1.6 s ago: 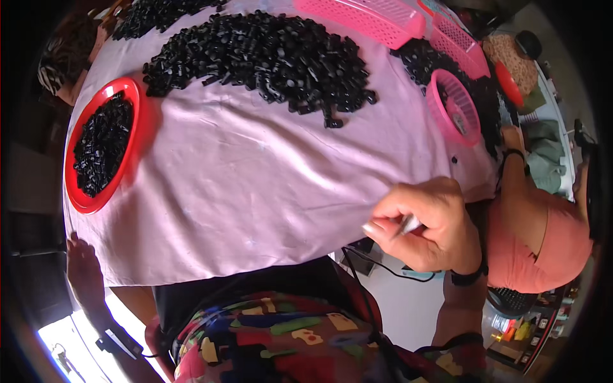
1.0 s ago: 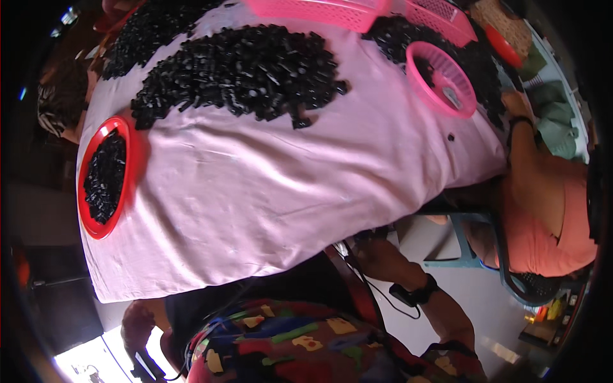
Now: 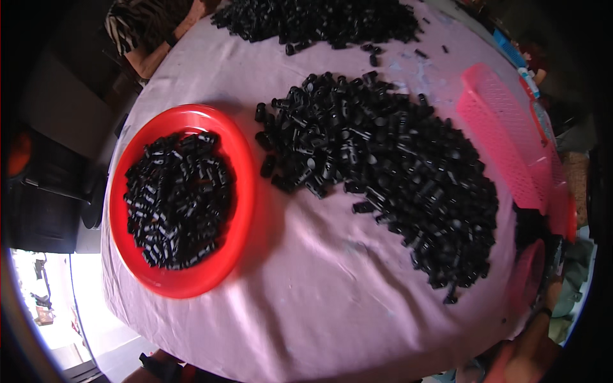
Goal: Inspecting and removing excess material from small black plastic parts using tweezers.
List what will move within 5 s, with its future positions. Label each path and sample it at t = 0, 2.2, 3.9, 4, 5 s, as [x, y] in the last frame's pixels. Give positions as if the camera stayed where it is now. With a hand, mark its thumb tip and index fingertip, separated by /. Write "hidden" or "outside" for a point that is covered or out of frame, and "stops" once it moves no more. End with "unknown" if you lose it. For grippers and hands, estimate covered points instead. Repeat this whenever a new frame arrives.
small metal blade with white-wrapped handle: hidden [435, 307] [385, 262] [381, 265] [366, 266]
small black plastic part: hidden [377, 297] [329, 256] [329, 257] [340, 263]
left hand: [144, 299]/[155, 299] [229, 359]/[247, 338] [309, 267]/[331, 250] [311, 268]/[333, 250] [317, 273]/[340, 249]
right hand: [388, 331]/[390, 321] [396, 306]/[380, 279] [339, 271]/[359, 249] [333, 279]/[360, 252] [319, 297]/[365, 266]

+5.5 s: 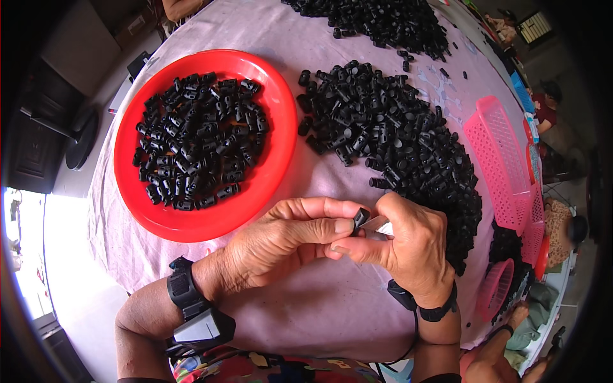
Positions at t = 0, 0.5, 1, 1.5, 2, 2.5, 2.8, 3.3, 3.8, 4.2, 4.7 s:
small metal blade with white-wrapped handle: [381, 226] [380, 227] [381, 228] [378, 228] [378, 228] [376, 228] [377, 228] [400, 234] [391, 245] [383, 230] [381, 226]
left hand: [341, 225]/[358, 210] [342, 225]/[358, 210] [342, 226]/[358, 211] [344, 226]/[357, 214] [343, 226]/[358, 213] [341, 226]/[353, 215] [342, 225]/[353, 215] [342, 216]/[358, 214] [341, 208]/[362, 205] [347, 213]/[369, 207] [346, 216]/[367, 205]
right hand: [337, 248]/[380, 227] [337, 248]/[381, 227] [338, 248]/[385, 229] [335, 252]/[385, 226] [334, 254]/[386, 227] [337, 249]/[381, 226] [334, 252]/[384, 226] [375, 232]/[372, 203] [355, 242]/[370, 226] [338, 248]/[376, 224] [337, 248]/[378, 221]

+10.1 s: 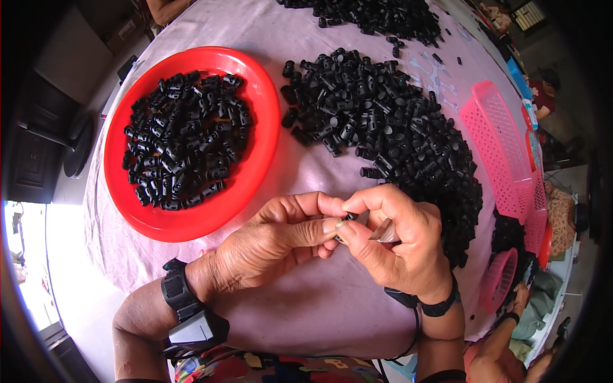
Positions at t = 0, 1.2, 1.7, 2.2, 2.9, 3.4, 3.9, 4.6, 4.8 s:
small metal blade with white-wrapped handle: [385, 231] [395, 220] [396, 223] [400, 217] [399, 219] [393, 224] [393, 226] [400, 218] [396, 223]
left hand: [338, 223]/[353, 215] [332, 232]/[352, 209] [331, 235]/[352, 208] [331, 234]/[351, 208] [330, 222]/[350, 208] [332, 224]/[350, 211] [336, 224]/[351, 212] [333, 226]/[353, 215] [336, 231]/[354, 216]

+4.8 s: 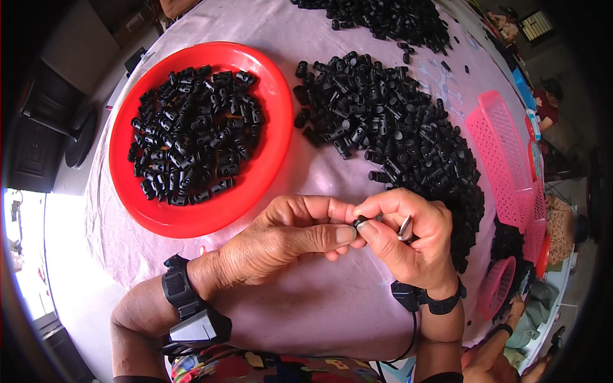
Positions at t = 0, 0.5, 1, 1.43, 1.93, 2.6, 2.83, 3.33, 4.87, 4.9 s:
small metal blade with white-wrapped handle: [405, 227] [410, 225] [408, 233] [415, 222] [409, 237] [402, 232] [409, 219] [405, 227] [424, 186] [425, 185]
left hand: [347, 232]/[363, 219] [344, 238]/[363, 216] [342, 240]/[361, 213] [341, 240]/[361, 209] [343, 233]/[360, 217] [345, 227]/[360, 215] [345, 229]/[362, 217] [344, 226]/[361, 215] [359, 199]/[373, 175] [353, 196]/[368, 171]
right hand: [367, 224]/[363, 213] [370, 222]/[365, 208] [369, 225]/[364, 209] [369, 221]/[366, 204] [367, 224]/[363, 207] [362, 220]/[357, 209] [368, 208]/[359, 203] [363, 218]/[358, 203] [418, 190]/[421, 184] [418, 189]/[422, 183]

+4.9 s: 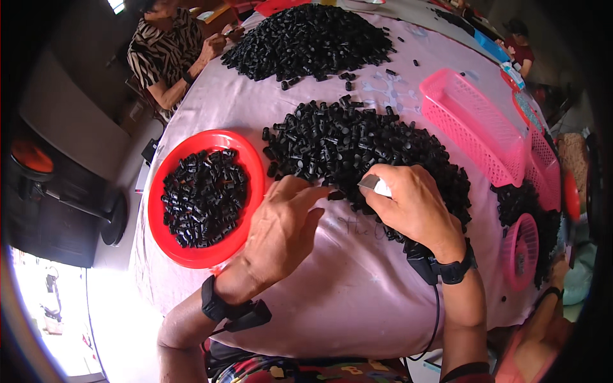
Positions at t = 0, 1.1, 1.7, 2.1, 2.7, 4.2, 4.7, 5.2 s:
small metal blade with white-wrapped handle: [376, 185] [360, 223] [364, 222] [360, 222] [355, 226] [343, 230] stops
left hand: [317, 213]/[322, 191] [304, 223]/[315, 210] [309, 238]/[322, 226] [309, 238]/[319, 224] [304, 231]/[320, 221] [310, 233]/[325, 223] stops
right hand: [370, 190]/[374, 185] [333, 238]/[321, 220] [337, 239]/[323, 224] [334, 236]/[319, 217] [321, 245]/[335, 221] [313, 254]/[347, 229] stops

